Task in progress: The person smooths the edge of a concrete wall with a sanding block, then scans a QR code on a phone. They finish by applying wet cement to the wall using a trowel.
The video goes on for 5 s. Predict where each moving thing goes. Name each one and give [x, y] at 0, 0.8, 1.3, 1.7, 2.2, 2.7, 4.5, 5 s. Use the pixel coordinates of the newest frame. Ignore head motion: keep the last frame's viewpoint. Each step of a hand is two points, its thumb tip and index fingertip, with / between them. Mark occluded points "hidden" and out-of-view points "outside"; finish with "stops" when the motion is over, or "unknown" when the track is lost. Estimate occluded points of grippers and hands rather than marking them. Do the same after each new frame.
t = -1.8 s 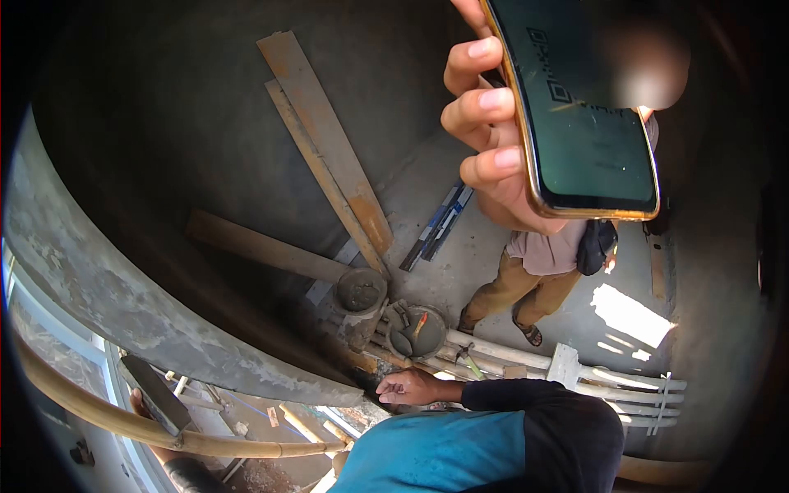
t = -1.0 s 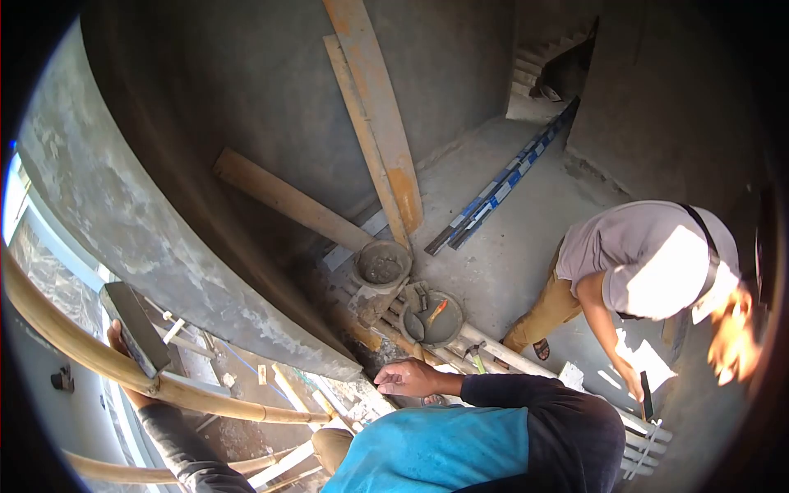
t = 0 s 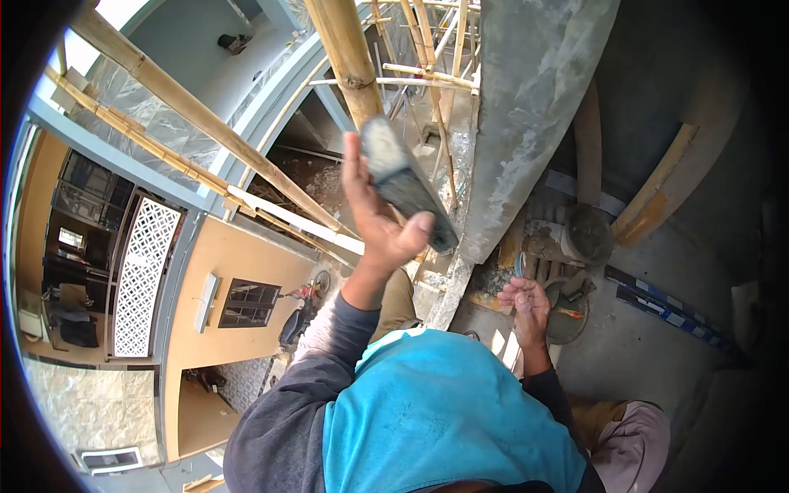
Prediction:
dark gray rectangular sanding block: [408, 185] [525, 287] [536, 292] [546, 299] [572, 326] [572, 348] [573, 334] [535, 289]
left hand: [427, 211]/[341, 137] [505, 268]/[465, 189] [367, 25]/[352, 30] [357, 28]/[346, 37] [357, 29]/[344, 35] [316, 24]/[314, 33] [361, 17]/[364, 30] [359, 98]/[313, 90]
right hand: [517, 292]/[513, 277] [521, 318]/[522, 274] [536, 317]/[541, 284] [542, 323]/[549, 295] [566, 344]/[576, 331] [563, 351]/[579, 355] [589, 330]/[575, 325] [562, 287]/[526, 274]

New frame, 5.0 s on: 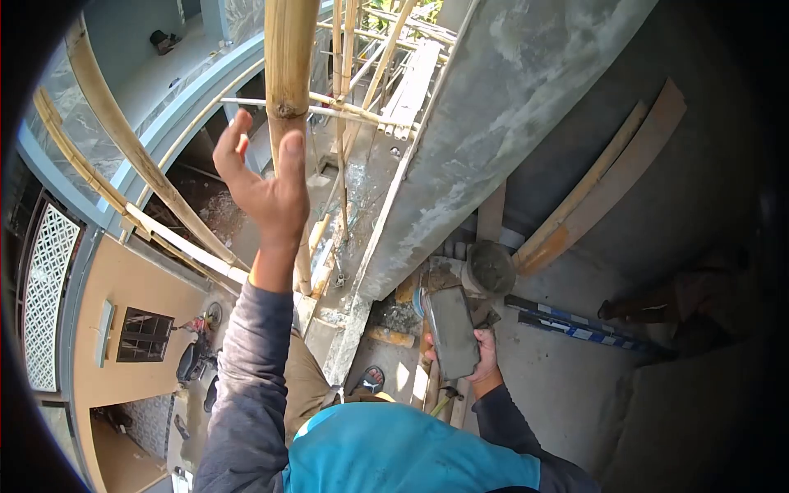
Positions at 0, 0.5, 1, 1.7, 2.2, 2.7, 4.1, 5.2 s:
dark gray rectangular sanding block: [451, 332] [368, 302] [315, 315] [161, 263] [288, 24] [351, 43] hidden hidden
left hand: [293, 132]/[240, 113] [332, 290]/[382, 278] [277, 314]/[328, 277] [141, 275]/[149, 225] [304, 36]/[273, 25] [344, 63]/[341, 45] unknown
right hand: [479, 327]/[440, 317] [398, 291]/[376, 283] [492, 253]/[482, 239] [500, 161]/[507, 151] [500, 148]/[523, 144] [491, 172]/[519, 169] [493, 158]/[510, 164] [490, 157]/[513, 168]

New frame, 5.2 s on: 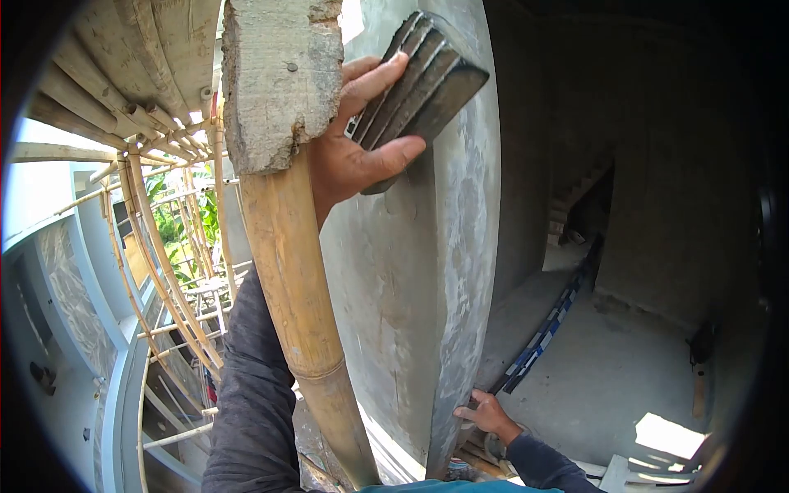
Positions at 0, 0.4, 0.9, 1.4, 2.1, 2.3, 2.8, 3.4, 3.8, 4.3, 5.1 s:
dark gray rectangular sanding block: [413, 99] [376, 75] [384, 73] [382, 243] [419, 306] [393, 190] [409, 382] [385, 361] [408, 380] [410, 366] [395, 274]
left hand: [412, 140]/[398, 61] [386, 89]/[361, 42] [389, 73]/[357, 26] [386, 284]/[354, 229] [419, 331]/[406, 292] [419, 188]/[384, 113] [415, 395]/[400, 370] [393, 372]/[362, 341] [420, 402]/[395, 375] [429, 395]/[400, 363] [415, 285]/[379, 246]

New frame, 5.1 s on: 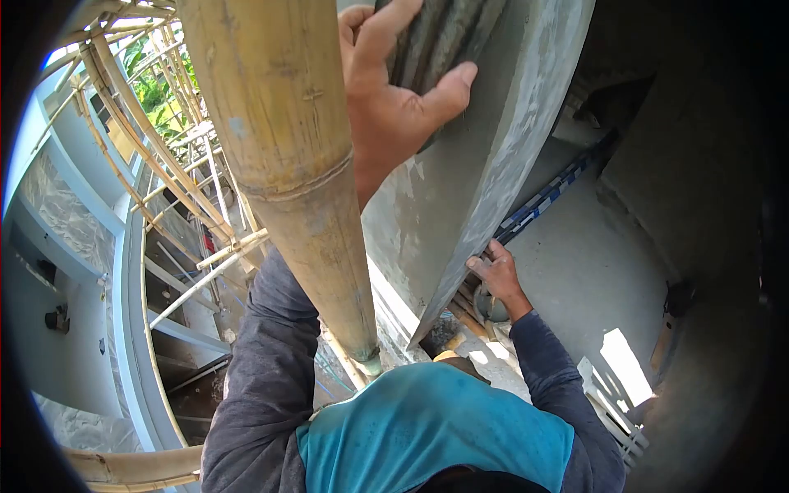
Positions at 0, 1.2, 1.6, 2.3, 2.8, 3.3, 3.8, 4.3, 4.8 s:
dark gray rectangular sanding block: [441, 49] [479, 105] [413, 254] [427, 230] [419, 277] [450, 220] [474, 273] [417, 278] [432, 219]
left hand: [469, 73]/[422, 4] [474, 155]/[459, 72] [416, 278]/[406, 250] [437, 269]/[421, 226] [427, 301]/[414, 271] [459, 267]/[438, 216] [464, 289]/[472, 290] [416, 296]/[411, 273] [435, 255]/[409, 205]

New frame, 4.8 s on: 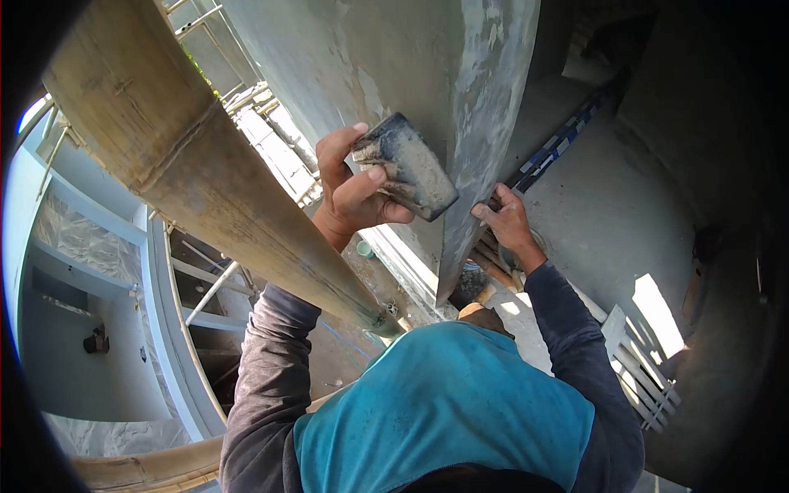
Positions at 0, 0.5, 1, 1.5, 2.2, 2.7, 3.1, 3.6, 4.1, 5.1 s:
dark gray rectangular sanding block: [406, 166] [326, 217] [360, 238] [451, 240] hidden hidden [552, 21] [492, 194] [465, 210] [453, 286]
left hand: [418, 207]/[372, 155] [297, 223]/[306, 188] [334, 227]/[367, 176] [259, 275]/[326, 190] [285, 321]/[358, 207] [287, 318]/[356, 208] [284, 317]/[355, 212] [275, 316]/[357, 206] [269, 323]/[361, 210] [267, 216]/[319, 172]
right hand: [472, 205]/[475, 186] [475, 259]/[482, 236] [395, 255]/[382, 223] [435, 313]/[483, 207] unknown

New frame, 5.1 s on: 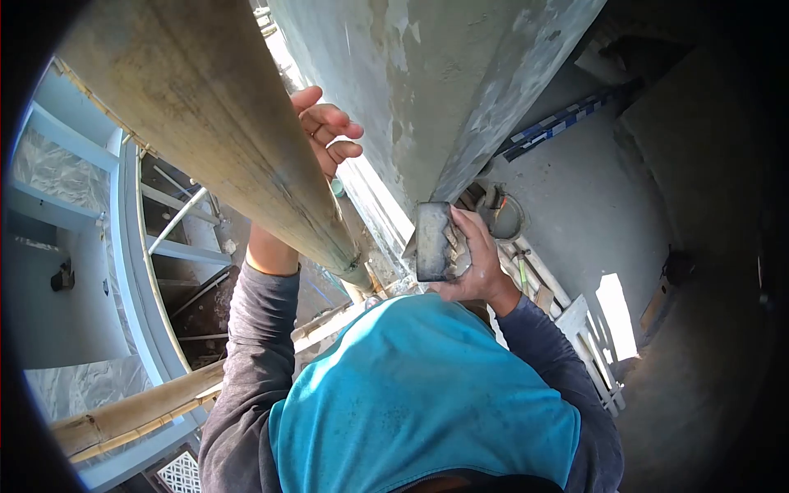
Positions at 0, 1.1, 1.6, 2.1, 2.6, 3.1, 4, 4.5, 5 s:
dark gray rectangular sanding block: [441, 242] [408, 15] [390, 168] [401, 153] [375, 98] [397, 150] [410, 181] outside outside
left hand: [241, 128]/[315, 85] [427, 79]/outside [399, 190]/[381, 147] [410, 181]/[387, 129] [393, 90]/[342, 52] [406, 171]/[393, 138] [414, 191]/[420, 192] unknown
right hand: [433, 279]/[449, 207] [592, 151]/[582, 107] [606, 79]/[547, 37] [595, 85]/[558, 42] [592, 81]/[553, 43] [595, 86]/[561, 46] [590, 88]/[561, 50] stops

